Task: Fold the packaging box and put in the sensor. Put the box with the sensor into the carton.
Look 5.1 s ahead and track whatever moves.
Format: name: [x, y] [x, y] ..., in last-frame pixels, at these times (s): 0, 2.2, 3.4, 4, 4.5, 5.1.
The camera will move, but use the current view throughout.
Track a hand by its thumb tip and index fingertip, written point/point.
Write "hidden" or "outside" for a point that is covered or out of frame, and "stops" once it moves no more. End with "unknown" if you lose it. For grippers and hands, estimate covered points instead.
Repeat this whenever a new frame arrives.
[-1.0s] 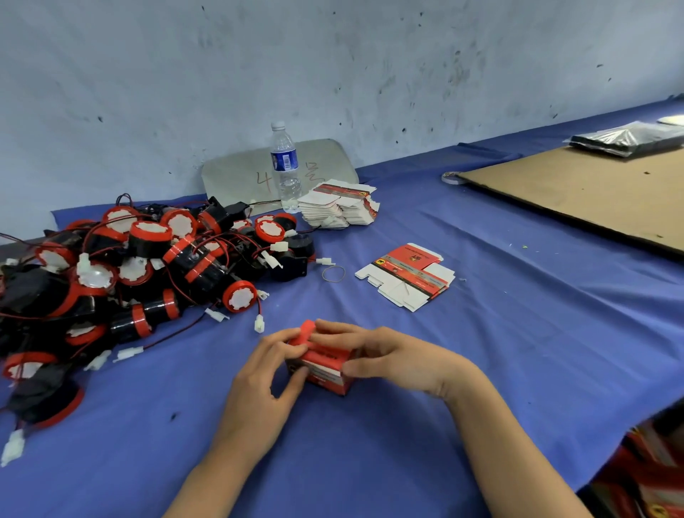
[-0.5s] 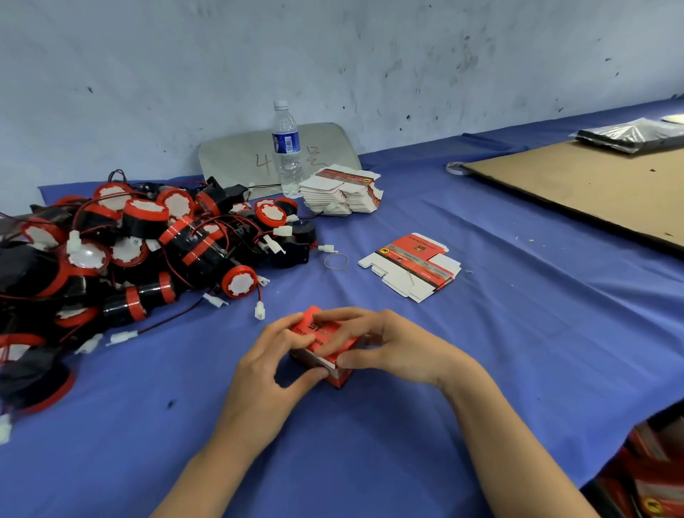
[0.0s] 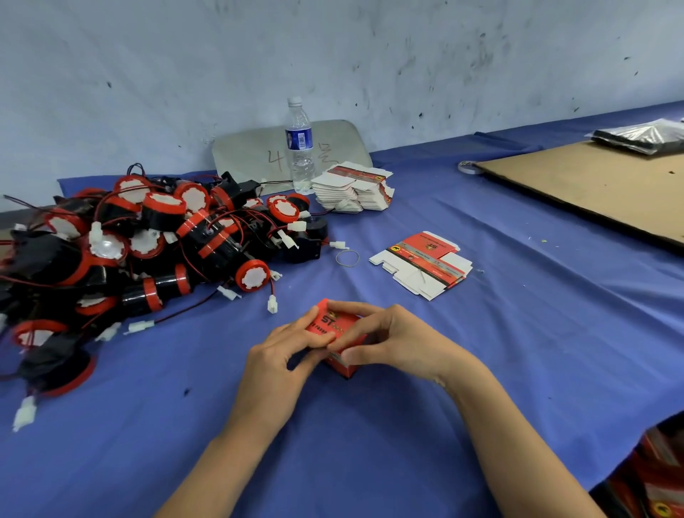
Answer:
red and white packaging box: [423, 264] [423, 264] [355, 358] [340, 311] [334, 299] [335, 323]
left hand: [328, 355]/[337, 339] [292, 323]/[315, 315] [320, 354]/[321, 317] [310, 350]/[306, 295] [315, 340]/[291, 288] [330, 343]/[311, 281]
right hand: [338, 359]/[324, 344] [579, 241]/[655, 206] [362, 412]/[343, 313] [322, 375]/[330, 272] [302, 349]/[340, 236] [308, 328]/[339, 244]

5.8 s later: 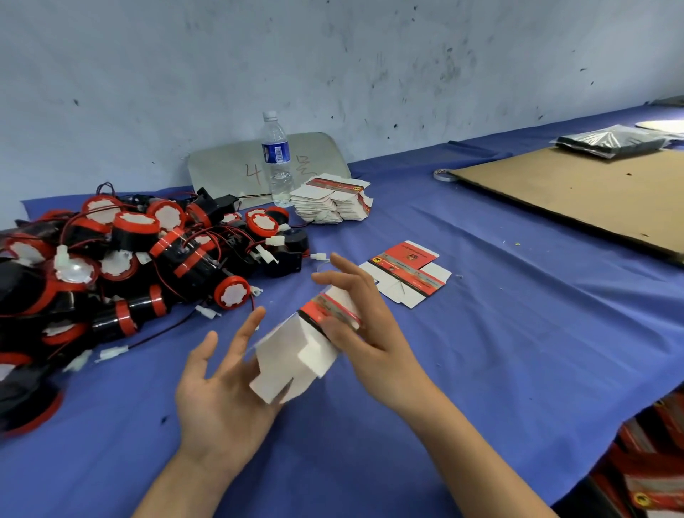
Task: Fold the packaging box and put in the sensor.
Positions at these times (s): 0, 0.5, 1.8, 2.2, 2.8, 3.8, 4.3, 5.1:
red and white packaging box: [307, 340] [309, 320] [287, 367] [280, 368] [291, 370] [273, 372] [290, 364] [306, 392]
left hand: [226, 326]/[273, 310] [222, 319]/[269, 295] unknown
right hand: [328, 317]/[305, 286] [284, 370]/[304, 270] [318, 307]/[283, 298] [307, 316]/[282, 310] [319, 322]/[317, 272] [273, 348]/[284, 339] [315, 329]/[287, 276] [294, 366]/[285, 315]

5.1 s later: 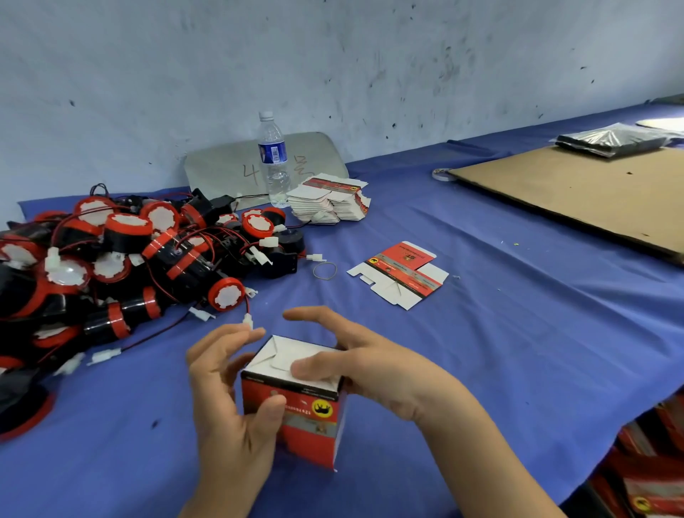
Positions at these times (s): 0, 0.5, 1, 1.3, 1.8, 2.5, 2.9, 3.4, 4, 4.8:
red and white packaging box: [295, 397] [277, 357] [288, 373] [293, 368] [329, 314] [288, 351] [288, 351] [288, 351] [296, 362] [279, 357]
black and red wired sensor: [19, 406] [19, 406] [19, 406] [19, 406] [21, 399] [220, 368] [203, 368] [241, 354] [279, 329] [281, 351]
left hand: [278, 390]/[248, 325] [336, 382]/[226, 292] [347, 411]/[253, 294] [340, 422]/[240, 290] [85, 385]/[26, 386] [250, 362]/[218, 348] [216, 337]/[226, 355] [215, 335]/[269, 335] [319, 380]/[229, 294] [323, 381]/[235, 298]
right hand: [284, 370]/[276, 319] [286, 349]/[280, 270] [314, 363]/[283, 290] [304, 374]/[279, 287] [305, 356]/[259, 346] [296, 341]/[313, 248] [278, 343]/[269, 322] [243, 384]/[249, 317] [303, 325]/[289, 305] [272, 359]/[298, 348]

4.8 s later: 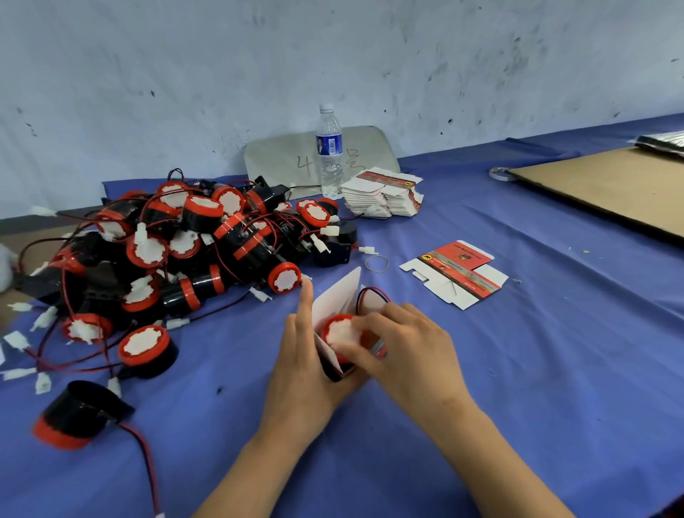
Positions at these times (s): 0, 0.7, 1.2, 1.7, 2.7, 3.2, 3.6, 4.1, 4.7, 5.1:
red and white packaging box: [344, 340] [351, 341] [355, 343] [359, 336] [367, 336] [365, 337] [364, 341] [363, 366] [375, 370] [375, 368]
black and red wired sensor: [344, 335] [339, 337] [347, 351] [349, 339] [363, 341] [352, 330] [354, 330] [349, 347] hidden hidden
left hand: [382, 369]/[306, 280] [361, 345]/[348, 352] [382, 352]/[354, 333] [361, 352]/[372, 332] [378, 354]/[388, 315] [347, 346]/[327, 294] [337, 349]/[348, 311] [382, 356]/[349, 306] [362, 347]/[368, 350] [364, 348]/[364, 347]
right hand: [333, 342]/[357, 335] [399, 302]/[385, 276] [356, 320]/[347, 278] [397, 289]/[401, 271] [382, 320]/[385, 342] [400, 292]/[385, 293] [384, 314]/[379, 315] [369, 334]/[363, 281] [378, 306]/[352, 297] [380, 313]/[359, 288]

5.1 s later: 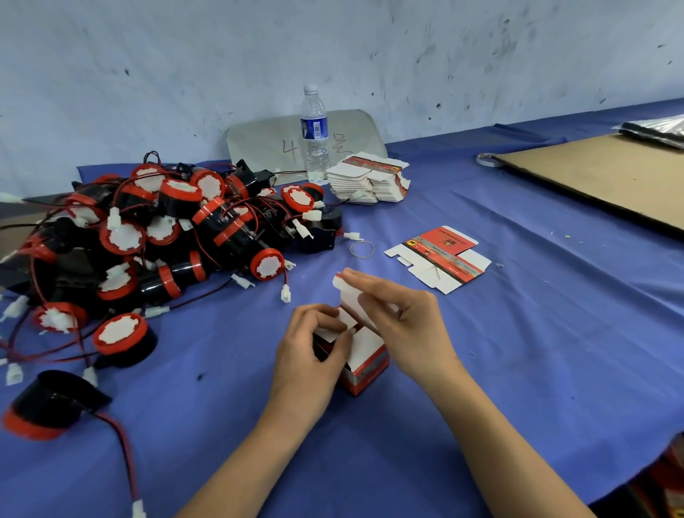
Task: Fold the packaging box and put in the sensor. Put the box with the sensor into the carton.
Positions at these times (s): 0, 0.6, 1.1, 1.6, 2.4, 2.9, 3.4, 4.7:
red and white packaging box: [356, 352] [344, 351] [344, 348] [343, 339] [350, 348] [577, 238] hidden hidden
red and white packaging box: [439, 257] [439, 257] [439, 257] [439, 257] [439, 257] [439, 257] [439, 257] [329, 295]
left hand: [346, 333]/[346, 332] [344, 354]/[315, 283] [327, 341]/[334, 299] [314, 331]/[339, 302] [378, 373]/[342, 336] [369, 370]/[349, 296] [374, 371]/[363, 300] [325, 328]/[222, 273]
right hand: [361, 297]/[339, 272] [335, 342]/[314, 317] [333, 342]/[313, 320] [342, 381]/[308, 331] [375, 281]/[390, 325] [642, 232]/[606, 242] outside [385, 265]/[383, 280]

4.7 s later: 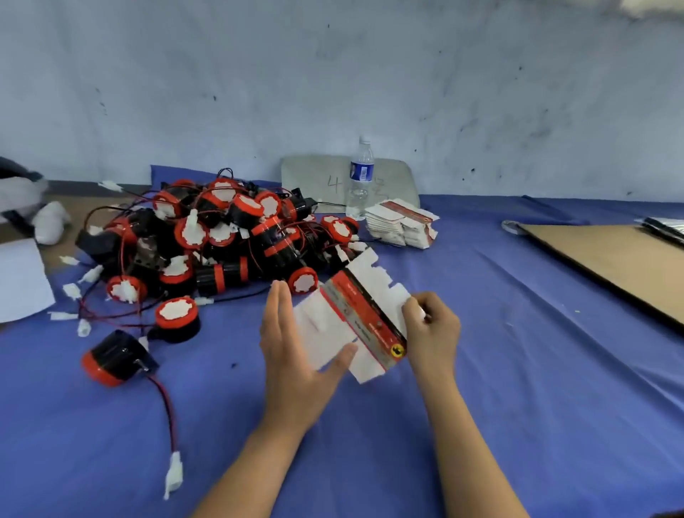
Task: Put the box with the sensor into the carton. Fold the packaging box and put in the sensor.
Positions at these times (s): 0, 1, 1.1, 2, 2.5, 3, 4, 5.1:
red and white packaging box: [354, 316] [369, 348] [364, 341] [342, 335] [349, 342] [354, 349] [357, 347] [334, 323]
black and red wired sensor: [113, 359] [113, 359] [113, 359] [113, 359] [113, 359] [113, 359] [113, 359] [266, 309]
left hand: [355, 338]/[282, 278] [376, 363]/[360, 314] [368, 346]/[376, 342] [366, 353]/[312, 285] [358, 344]/[324, 290] [368, 359]/[331, 284] [367, 352]/[343, 317] [254, 267]/[260, 294]
right hand: [408, 299]/[405, 311] [419, 296]/[437, 273] [398, 299]/[438, 270] [352, 313]/[347, 273] [360, 317]/[349, 332] [363, 327]/[335, 318] [381, 317]/[364, 298] [358, 331]/[362, 339]

